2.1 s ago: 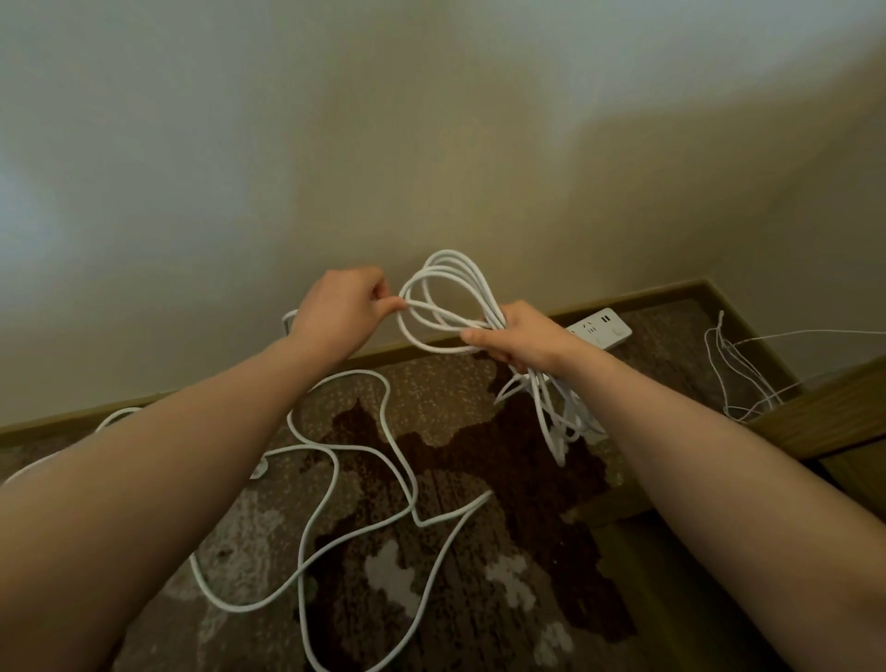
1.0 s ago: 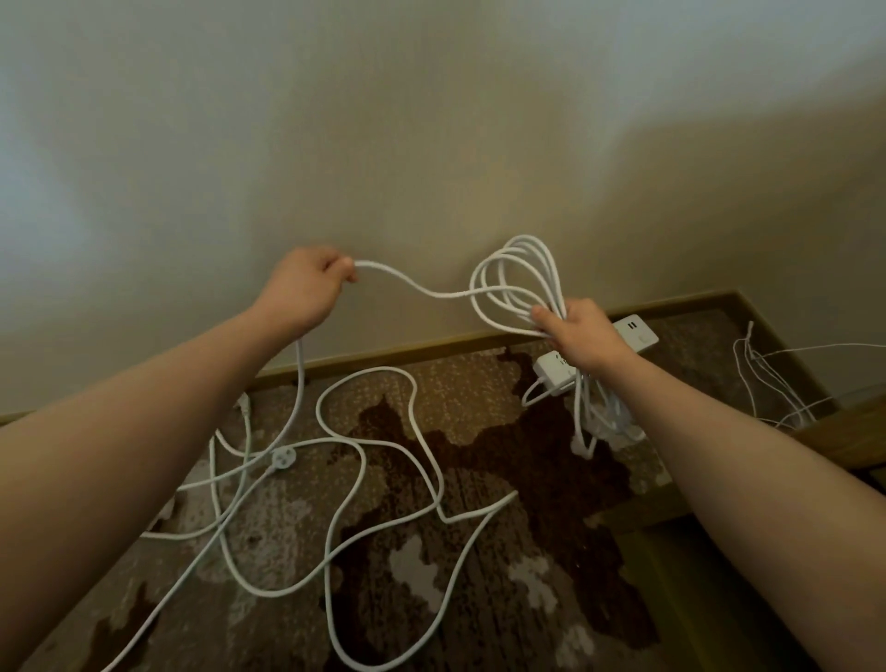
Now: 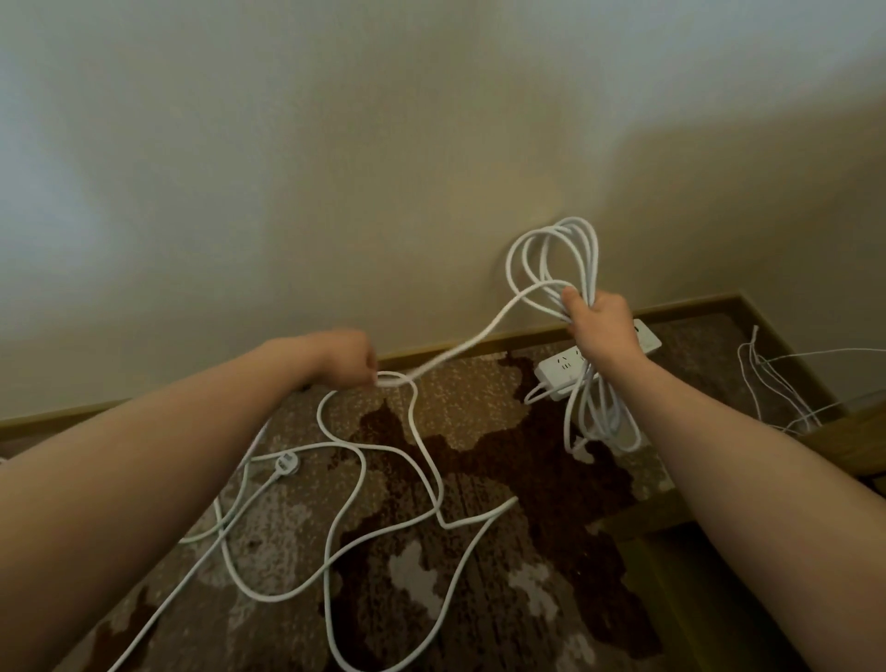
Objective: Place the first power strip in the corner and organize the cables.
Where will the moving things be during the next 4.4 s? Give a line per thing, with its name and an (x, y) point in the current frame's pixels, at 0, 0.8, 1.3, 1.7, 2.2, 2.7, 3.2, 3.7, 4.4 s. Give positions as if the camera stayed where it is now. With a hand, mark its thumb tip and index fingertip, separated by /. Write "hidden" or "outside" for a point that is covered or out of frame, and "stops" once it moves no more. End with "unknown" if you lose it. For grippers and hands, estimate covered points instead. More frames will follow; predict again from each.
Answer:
long white power strip cord: (584, 308) (547, 317) (551, 317) (557, 310) (563, 305) (565, 315) (583, 316) (593, 308) (543, 321)
left hand: (374, 374)/(368, 385) (500, 345)/(498, 362) (508, 336)/(514, 363) (503, 348)/(514, 358) (484, 369)/(484, 388) (453, 367)/(453, 383) (385, 387)/(387, 397) (328, 387)/(334, 390) (535, 343)/(540, 346)
right hand: (566, 284)/(563, 316) (523, 298)/(525, 327) (509, 316)/(540, 335) (529, 309)/(534, 325) (536, 291)/(543, 306) (526, 304)/(544, 308) (562, 299)/(568, 311) (573, 292)/(573, 288) (513, 313)/(518, 334)

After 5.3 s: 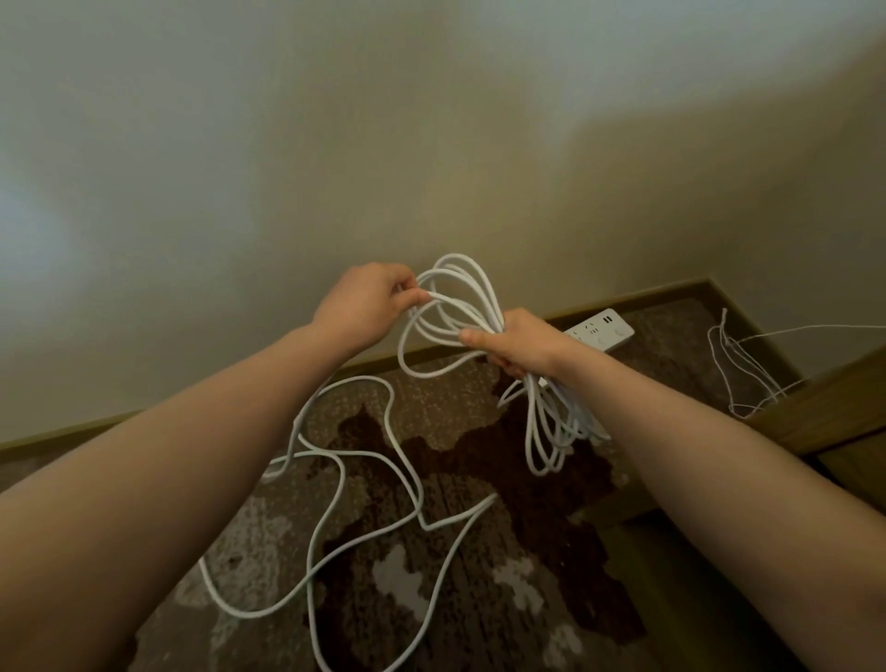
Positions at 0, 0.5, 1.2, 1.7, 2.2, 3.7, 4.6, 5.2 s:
long white power strip cord: (501, 335) (526, 310) (512, 333) (519, 305) (516, 309) (494, 322) (497, 328) (539, 296)
left hand: (427, 288)/(414, 303) (356, 284)/(358, 292) (350, 272)/(358, 293) (424, 310)/(425, 337) (473, 326)/(470, 356) (436, 262)/(434, 289) (436, 265)/(426, 296) (413, 378)/(415, 398)
right hand: (458, 330)/(487, 352) (498, 280)/(502, 317) (479, 322)/(501, 353) (491, 281)/(482, 314) (481, 296)/(483, 305) (470, 335)/(479, 346) (480, 350)/(479, 352) (510, 279)/(519, 291)

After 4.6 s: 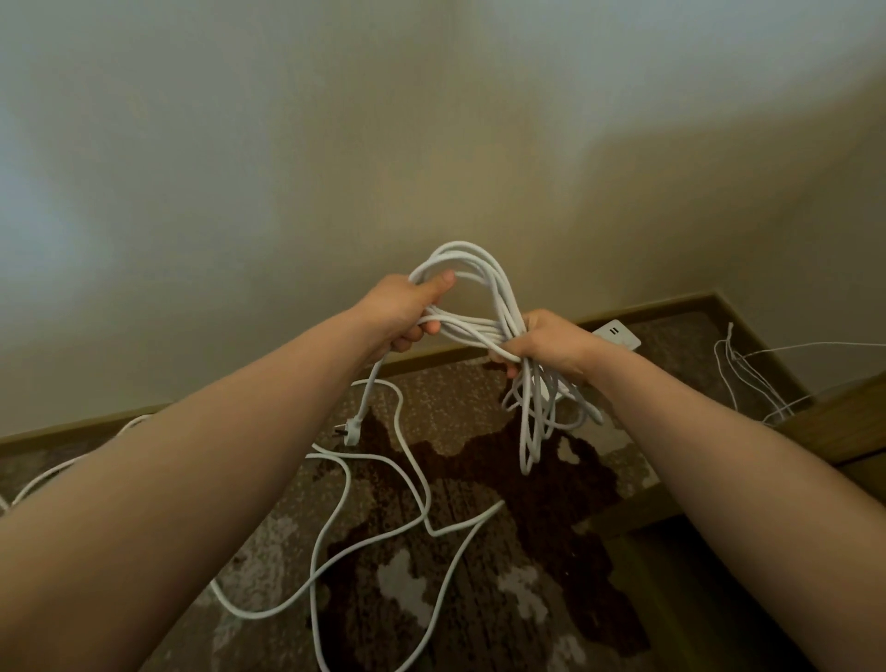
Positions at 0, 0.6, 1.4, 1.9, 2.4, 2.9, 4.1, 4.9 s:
long white power strip cord: (509, 335) (554, 306) (545, 326) (539, 337) (550, 334) (552, 324) (590, 317) (598, 366)
left hand: (452, 271)/(440, 301) (425, 383)/(426, 402) (470, 419)/(472, 418) (506, 360)/(504, 355) (509, 368)/(500, 351) (509, 363)/(516, 358) (554, 370)/(544, 369) (552, 421)/(560, 403)
right hand: (492, 357)/(491, 358) (523, 287)/(532, 299) (518, 325)/(526, 332) (500, 334)/(501, 346) (510, 327)/(502, 334) (505, 316)/(502, 326) (571, 304)/(571, 302) (586, 365)/(633, 349)

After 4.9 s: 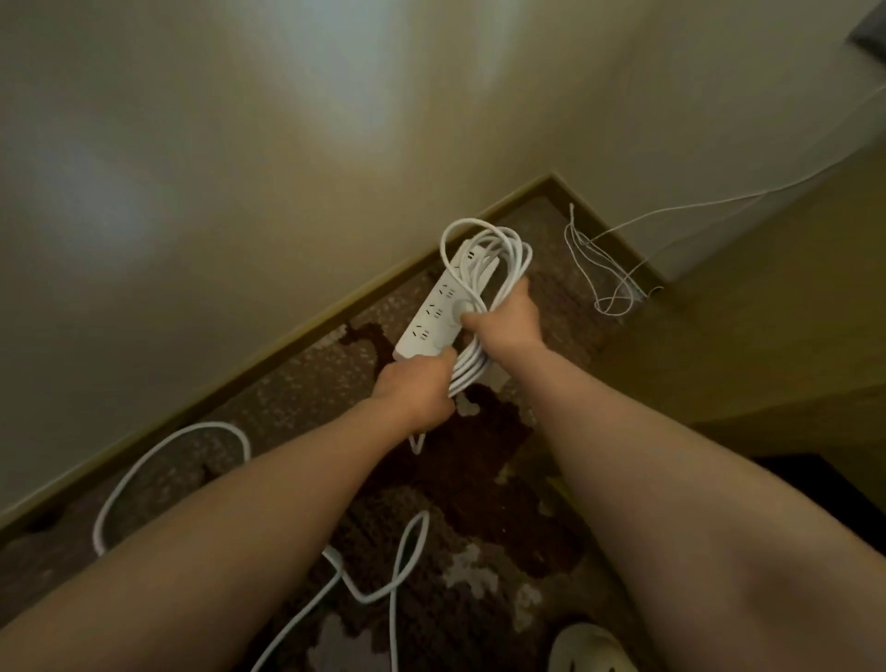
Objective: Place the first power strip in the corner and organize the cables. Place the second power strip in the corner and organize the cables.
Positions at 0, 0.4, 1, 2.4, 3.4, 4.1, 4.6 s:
long white power strip cord: (482, 321) (512, 328) (484, 332) (478, 330) (407, 378) stops
white cord with white plug: (341, 571) (341, 571) (341, 571) (341, 571) (341, 571) outside (235, 609)
left hand: (446, 394)/(447, 367) (487, 386)/(479, 337) (436, 356)/(443, 332) (439, 367)/(441, 321) outside outside outside
right hand: (462, 313)/(504, 276) (505, 308)/(548, 302) (482, 309)/(539, 317) (501, 315)/(510, 305) outside outside outside

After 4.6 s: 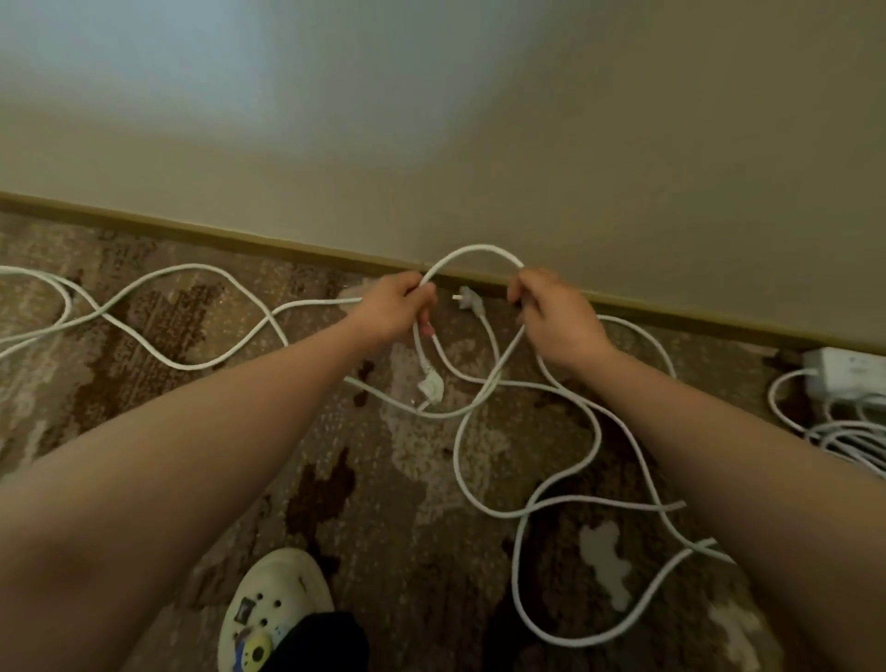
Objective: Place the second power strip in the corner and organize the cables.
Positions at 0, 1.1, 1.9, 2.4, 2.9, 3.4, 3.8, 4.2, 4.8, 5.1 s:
white cord with white plug: (533, 450) (582, 350) (570, 367) (544, 356) (540, 389) (576, 345) (616, 286) (576, 375) (529, 404) (537, 405)
white cord with gray plug: (450, 413) (450, 413) (450, 413) (450, 413) (450, 413) (450, 413) (450, 413) (450, 413) (536, 490) (532, 491)
left hand: (431, 284)/(432, 306) (681, 277)/(672, 270) (662, 207)/(649, 241) (650, 189)/(660, 209) (442, 304)/(438, 315) (587, 266)/(564, 248) (722, 119)/(711, 123) (599, 315)/(586, 328) (518, 286)/(511, 299) (539, 292)/(536, 307)
right hand: (531, 300)/(514, 300) outside outside (574, 304)/(559, 307) (500, 315)/(512, 343) (627, 189)/(620, 227) outside/(861, 142) (687, 258)/(673, 302) (622, 374)/(625, 369) (629, 405)/(626, 358)

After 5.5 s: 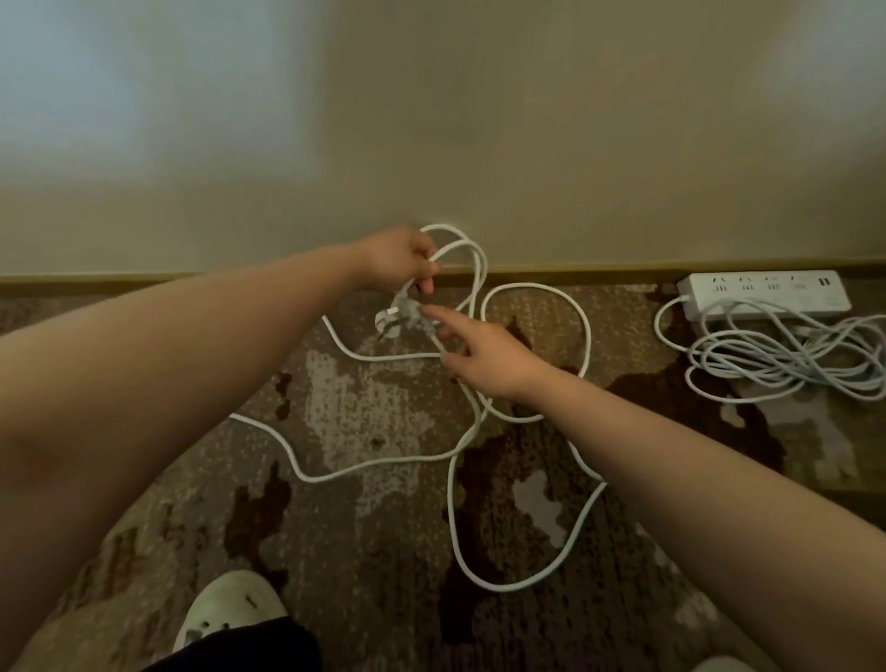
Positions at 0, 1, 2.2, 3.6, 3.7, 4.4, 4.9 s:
white cord with white plug: (485, 395) (460, 396) (423, 341) (561, 342) (557, 339) (511, 336) (387, 340)
white cord with gray plug: (436, 456) (411, 486) stops
left hand: (438, 266)/(432, 280) (357, 311)/(365, 317) (343, 313)/(333, 316) (426, 238)/(417, 261) (490, 251)/(484, 274) (275, 294)/(266, 311) (246, 292)/(238, 312)
right hand: (442, 352)/(419, 301) (441, 373)/(465, 354) (365, 347)/(363, 292) (544, 239)/(545, 278) (536, 236)/(532, 276) (491, 258)/(485, 289) (344, 309)/(358, 343)

